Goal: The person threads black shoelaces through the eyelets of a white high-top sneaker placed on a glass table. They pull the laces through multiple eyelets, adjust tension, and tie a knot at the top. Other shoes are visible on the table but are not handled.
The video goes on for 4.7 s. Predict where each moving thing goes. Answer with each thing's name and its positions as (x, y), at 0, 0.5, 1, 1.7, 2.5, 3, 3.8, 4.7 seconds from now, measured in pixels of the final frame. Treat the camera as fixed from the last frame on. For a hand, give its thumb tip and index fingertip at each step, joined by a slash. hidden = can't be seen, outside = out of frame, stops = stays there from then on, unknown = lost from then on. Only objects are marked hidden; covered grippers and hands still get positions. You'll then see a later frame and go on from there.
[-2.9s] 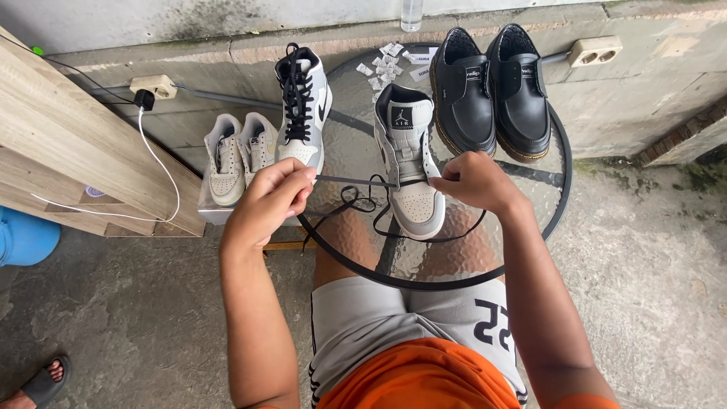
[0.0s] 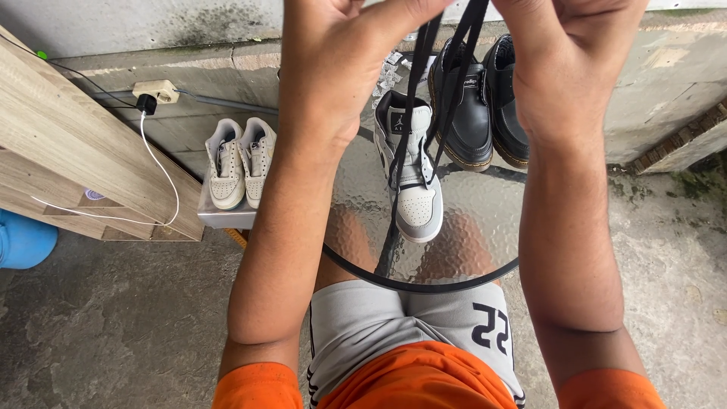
black shoelace: hidden (427, 100) (420, 142) (397, 181) (397, 191) (390, 183) (410, 177) (415, 160)

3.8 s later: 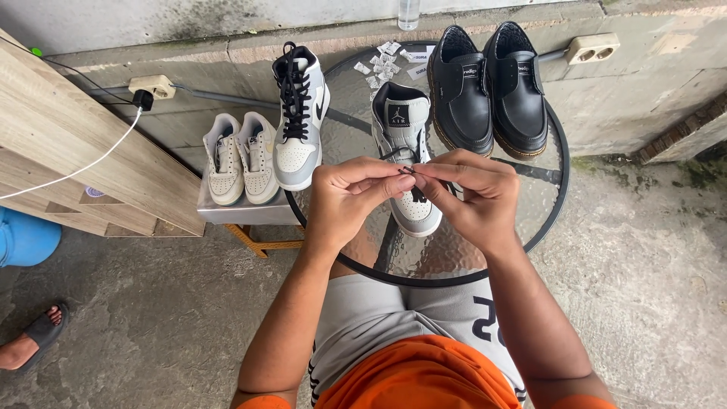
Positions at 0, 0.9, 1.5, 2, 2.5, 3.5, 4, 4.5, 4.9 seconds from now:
black shoelace: (407, 173) (411, 155) (427, 142) (416, 131) (409, 151) (407, 171) (403, 182) (398, 141) (396, 121)
left hand: (408, 182)/(405, 170) (427, 124)/(425, 110) (433, 78)/(439, 66) unknown
right hand: (413, 177)/(415, 169) (406, 174)/(404, 181) (422, 151)/(410, 163) (413, 170)/(404, 199) (421, 205)/(415, 229) (412, 146)/(409, 180) (408, 158)/(406, 186) (411, 171)/(408, 197) (422, 171)/(417, 201)

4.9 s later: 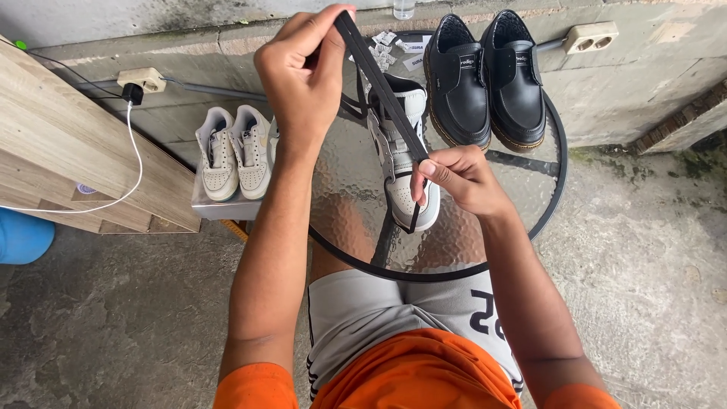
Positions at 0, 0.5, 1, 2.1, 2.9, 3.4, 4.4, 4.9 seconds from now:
black shoelace: (392, 114) (415, 159) (420, 168) (433, 147) (429, 153) (411, 143) (421, 156) (420, 169)
left hand: (343, 28)/(349, 6) (401, 132)/(416, 129) (419, 158)/(425, 154) (419, 156)/(420, 153) (420, 156)/(421, 151) (374, 118)/(380, 112) (420, 167)/(417, 175) (416, 169)/(423, 166)
right hand: (419, 165)/(415, 196) (423, 152)/(418, 183) (423, 143)/(425, 178) (454, 100)/(446, 117) (462, 107)/(452, 126) (437, 155)/(445, 191) (423, 153)/(435, 194) (432, 174)/(444, 203)

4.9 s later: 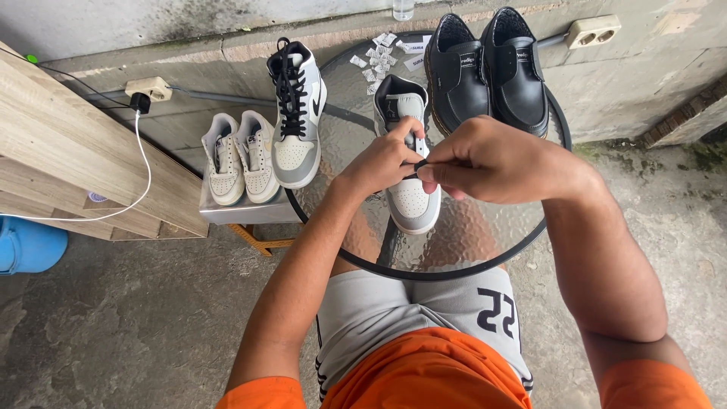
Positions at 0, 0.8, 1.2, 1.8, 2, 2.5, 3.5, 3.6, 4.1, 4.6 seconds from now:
black shoelace: (418, 168) (402, 142) (398, 165) (397, 169) (394, 155) (384, 141) (369, 163) (362, 191) (398, 178) (402, 174)
left hand: (415, 168)/(422, 165) (404, 148)/(404, 152) (362, 169)/(395, 122) (391, 133)/(408, 132) (379, 112)/(398, 112) (364, 75)/(382, 62) (341, 148)/(338, 150) (348, 196)/(340, 175) (433, 196)/(420, 158) (433, 201)/(417, 161)
right hand: (427, 173)/(439, 202) (430, 123)/(423, 156) (403, 128)/(399, 160) (396, 141)/(396, 170) (400, 131)/(391, 162) (403, 146)/(395, 166) (409, 155)/(402, 180) (407, 156)/(401, 180) (408, 156)/(404, 176) (406, 155)/(420, 185)

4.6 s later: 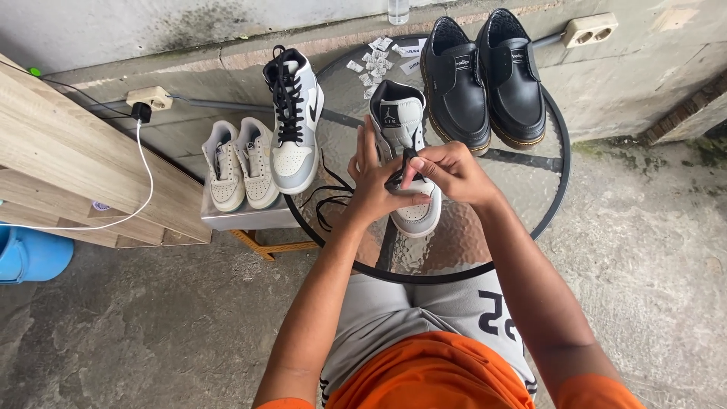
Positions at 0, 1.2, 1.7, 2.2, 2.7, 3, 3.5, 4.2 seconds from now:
black shoelace: (398, 176) (401, 168) (386, 174) (386, 178) (387, 172) (383, 175) (385, 169) (386, 177)
left hand: (431, 202)/(415, 162) (399, 187)/(406, 141) (394, 154)/(408, 151) (391, 196)/(392, 170) (387, 182)/(386, 178) (385, 183)/(381, 183) (385, 174)/(382, 173) (392, 193)/(385, 184)
right hand: (401, 157)/(416, 186) (399, 152)/(401, 183) (403, 162)/(398, 183) (403, 155)/(396, 175) (392, 154)/(389, 173) (394, 154)/(387, 169) (429, 153)/(436, 135) (411, 177)/(417, 175)

